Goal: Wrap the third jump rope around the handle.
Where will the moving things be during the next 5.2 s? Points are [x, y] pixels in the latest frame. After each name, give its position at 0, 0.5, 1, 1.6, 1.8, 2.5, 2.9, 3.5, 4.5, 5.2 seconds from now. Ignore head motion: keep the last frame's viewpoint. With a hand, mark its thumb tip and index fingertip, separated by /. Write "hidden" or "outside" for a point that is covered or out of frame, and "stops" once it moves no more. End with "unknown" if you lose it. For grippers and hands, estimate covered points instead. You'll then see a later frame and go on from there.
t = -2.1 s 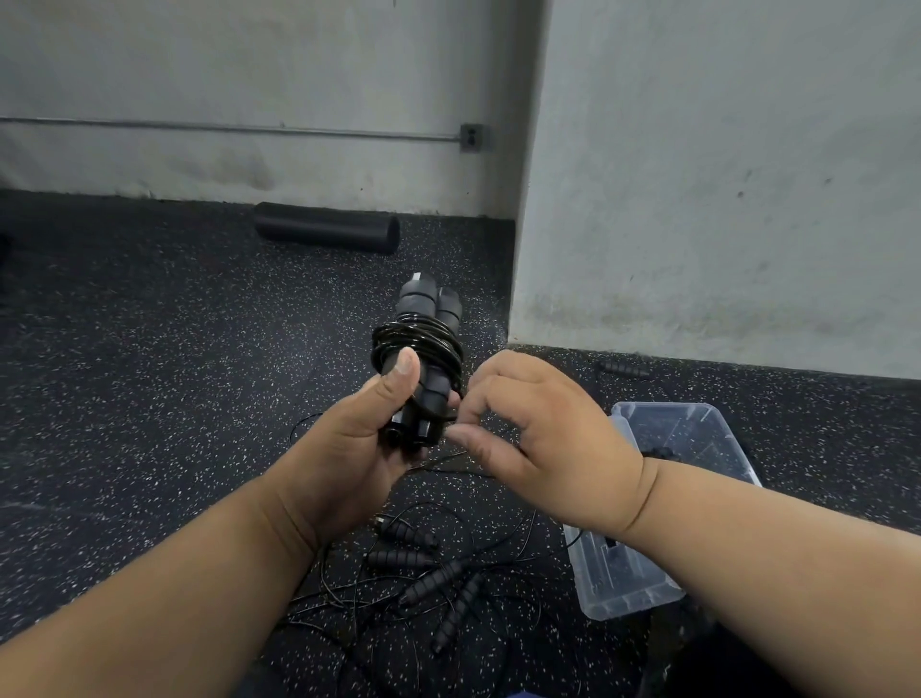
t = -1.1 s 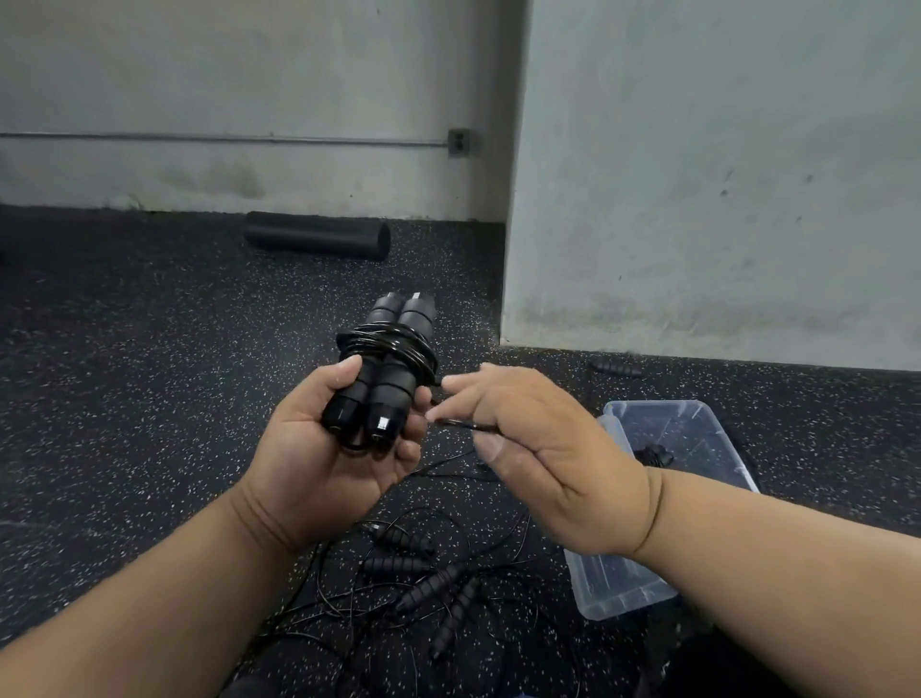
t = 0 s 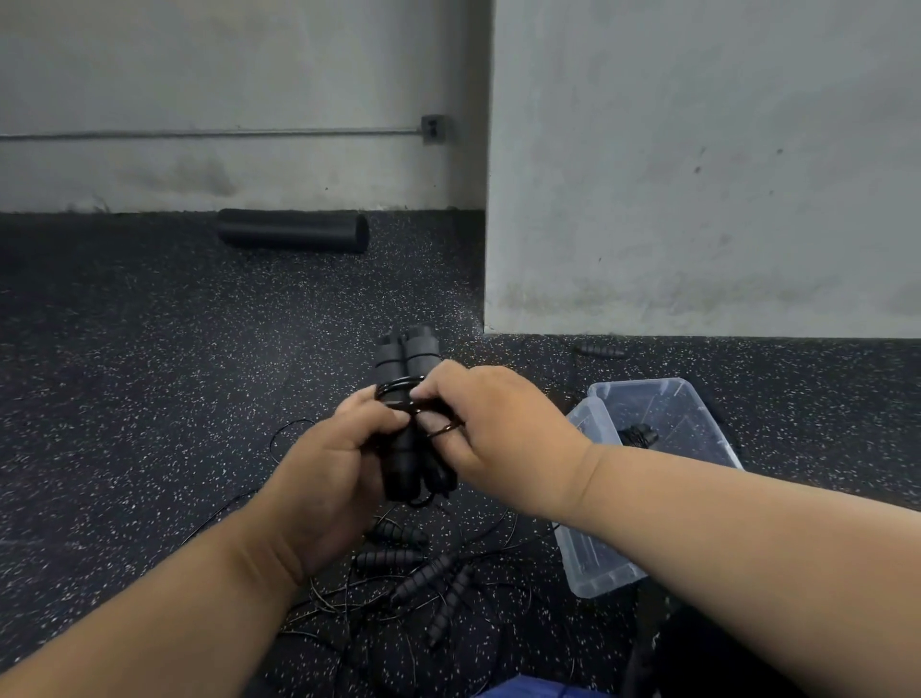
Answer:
black jump rope with foam handles: [412, 410] [377, 420] [352, 401] [354, 402] [352, 403] [342, 399] [341, 392] [332, 374] [347, 380] [368, 379]
left hand: [410, 417]/[430, 398] [391, 382]/[418, 399] [337, 345]/[392, 373] [333, 342]/[398, 371] [329, 345]/[408, 378] [321, 345]/[393, 375] [327, 343]/[380, 359] [362, 364]/[394, 357] [350, 358]/[401, 347] [399, 364]/[419, 360]
right hand: [426, 412]/[420, 397] [404, 430]/[407, 420] [441, 438]/[443, 426] [406, 444]/[424, 437] [403, 431]/[418, 425] [382, 454]/[381, 441] [385, 441]/[389, 440] [391, 429]/[388, 406] [398, 418]/[411, 443] [364, 480]/[401, 426]

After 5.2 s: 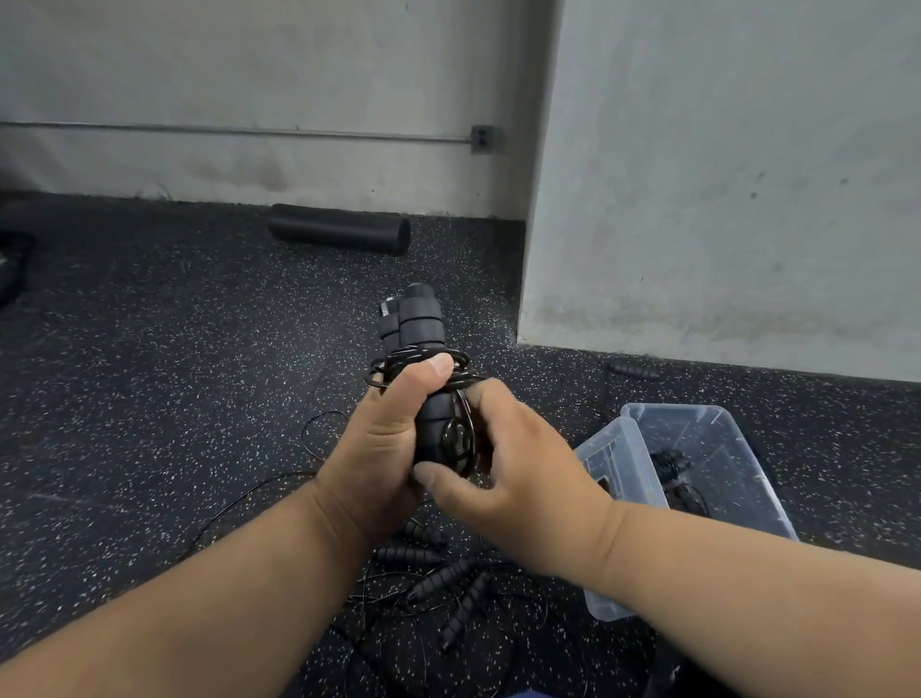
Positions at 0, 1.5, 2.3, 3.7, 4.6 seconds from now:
black jump rope with foam handles: [427, 376] [475, 443] [456, 420] [440, 505] [444, 513]
left hand: [459, 364]/[473, 362] [505, 468]/[496, 419] [476, 417]/[500, 403] [415, 403]/[434, 376] [430, 433]/[447, 382]
right hand: [419, 471]/[455, 423] [486, 350]/[495, 380] [497, 420]/[496, 314] [465, 455]/[456, 461] [452, 450]/[459, 456]

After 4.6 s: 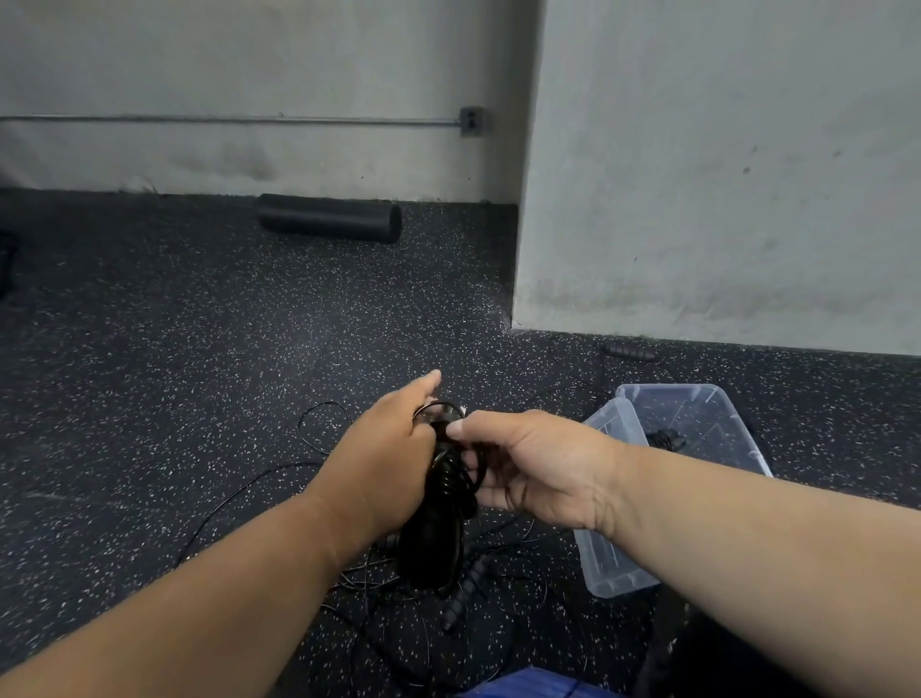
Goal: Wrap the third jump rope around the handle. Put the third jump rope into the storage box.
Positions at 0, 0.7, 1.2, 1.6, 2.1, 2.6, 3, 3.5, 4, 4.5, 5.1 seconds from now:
black jump rope with foam handles: [437, 496] [453, 428] [470, 405] [504, 423] [558, 457] [580, 450] [602, 445] [743, 448] [679, 471] [672, 483] [667, 466]
left hand: [422, 418]/[439, 367] [444, 398]/[454, 368] [483, 422]/[465, 354] [497, 464]/[492, 422] [566, 459]/[546, 482] [541, 412]/[565, 474] [545, 415]/[567, 449] [529, 445]/[533, 454] [519, 424]/[527, 434] [517, 426]/[525, 430] [511, 424]/[518, 426]
right hand: [444, 434]/[450, 440] [489, 406]/[478, 398] [491, 391]/[496, 368] [533, 380]/[529, 378] [547, 376]/[542, 362] [555, 375]/[550, 413] [584, 400]/[576, 426] [716, 430]/[719, 427] [661, 460]/[663, 459] [653, 472]/[651, 452] [635, 403]/[631, 404]

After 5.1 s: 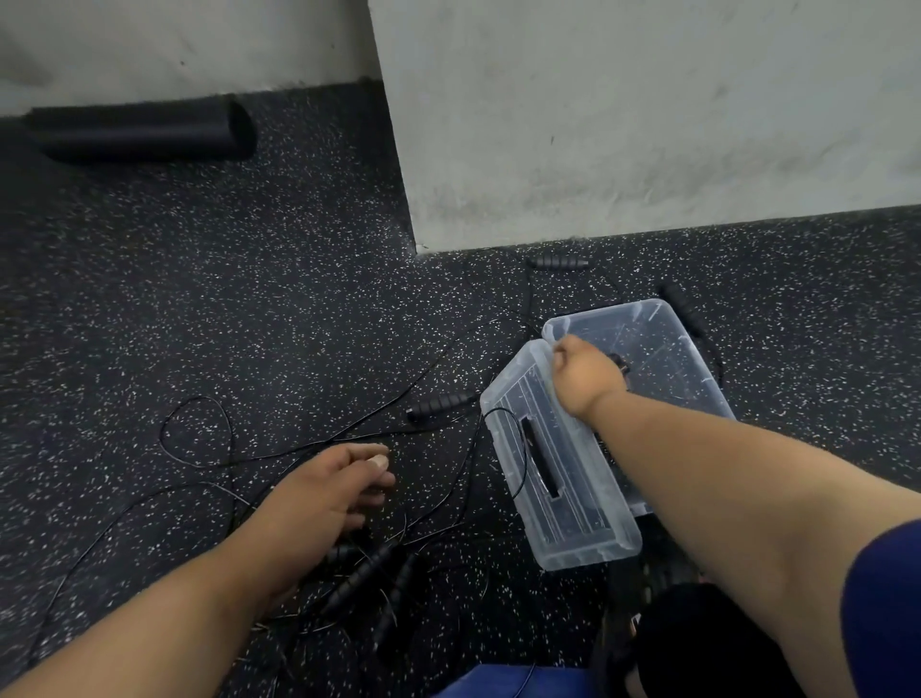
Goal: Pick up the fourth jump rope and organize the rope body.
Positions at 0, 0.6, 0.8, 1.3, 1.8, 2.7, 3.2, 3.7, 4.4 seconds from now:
black jump rope with foam handles: [345, 554] [345, 554] [379, 523] [308, 507] [239, 513] [292, 484] [262, 487] [290, 504] [254, 453]
left hand: [376, 458]/[391, 453] [336, 481]/[347, 469] [331, 492]/[336, 478] [320, 603]/[248, 481] [122, 640]/outside [208, 630]/[251, 617] outside outside/[209, 599] unknown
right hand: [562, 352]/[559, 351] [524, 474]/[513, 456] [455, 445]/[458, 446] [96, 504]/[98, 529] unknown

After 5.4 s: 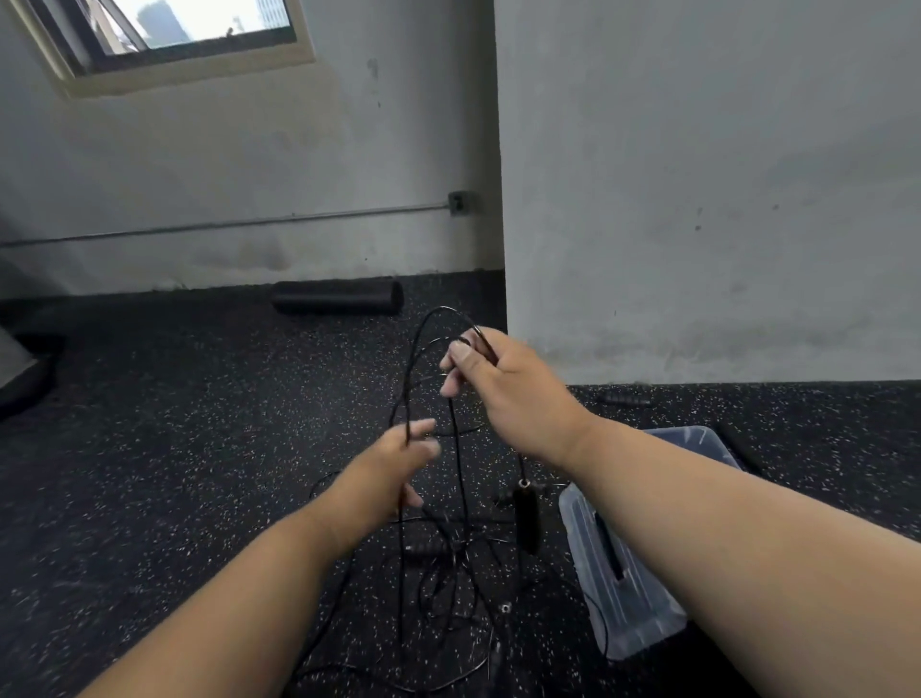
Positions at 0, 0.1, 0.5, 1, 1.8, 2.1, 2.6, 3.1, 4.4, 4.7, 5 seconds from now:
black jump rope with foam handles: [453, 482] [443, 476] [437, 466] [433, 465] [456, 444] [447, 432] [434, 500] [418, 494] [433, 507] [447, 512] [447, 507]
left hand: [435, 436]/[441, 420] [458, 475]/[466, 453] [393, 384]/[417, 385] [377, 376]/[399, 383] [451, 457]/[446, 445] [429, 406]/[453, 414] [419, 420]/[429, 397] [393, 395]/[422, 392] [417, 468]/[418, 462] [452, 482]/[443, 473] [446, 494]/[444, 487]
right hand: [459, 341]/[448, 365] [445, 337]/[431, 360] [463, 418]/[462, 386] [438, 404]/[457, 430] [461, 327]/[458, 353] [471, 304]/[472, 329] [439, 374]/[432, 395] [428, 439]/[435, 439] [423, 436]/[443, 452] [435, 423]/[460, 441] [434, 431]/[460, 446]

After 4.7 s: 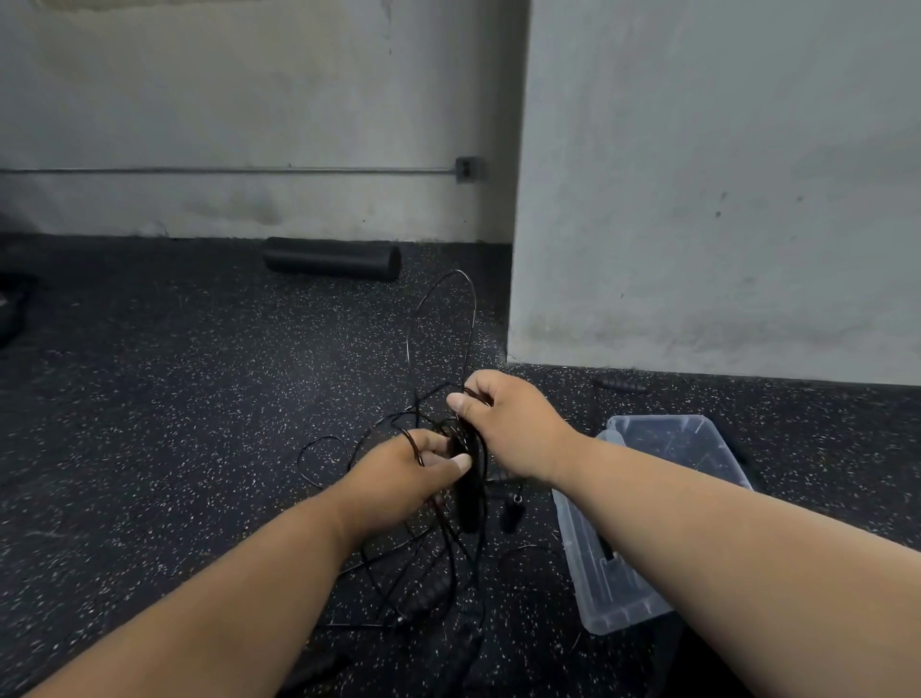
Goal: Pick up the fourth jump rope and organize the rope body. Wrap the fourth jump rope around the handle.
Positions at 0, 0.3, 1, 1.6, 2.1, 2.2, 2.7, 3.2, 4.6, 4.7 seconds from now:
black jump rope with foam handles: [460, 486] [460, 481] [467, 473] [471, 458] [478, 432] [482, 434] [495, 455] [448, 430] [539, 504] [542, 514]
left hand: [469, 456]/[456, 446] [459, 468]/[457, 461] [439, 439]/[436, 427] [478, 486]/[481, 476] [487, 473]/[489, 440] [509, 472]/[504, 442] [513, 472]/[520, 474] [431, 355]/[451, 347] [507, 519]/[496, 387] [514, 544]/[550, 421]
right hand: [452, 394]/[478, 414] [451, 403]/[477, 420] [454, 373]/[460, 400] [477, 323]/[458, 335] [493, 295]/[473, 305] [492, 292]/[474, 300] [500, 303]/[486, 299] [468, 509]/[452, 502] [534, 523]/[549, 508] [540, 540]/[553, 516]

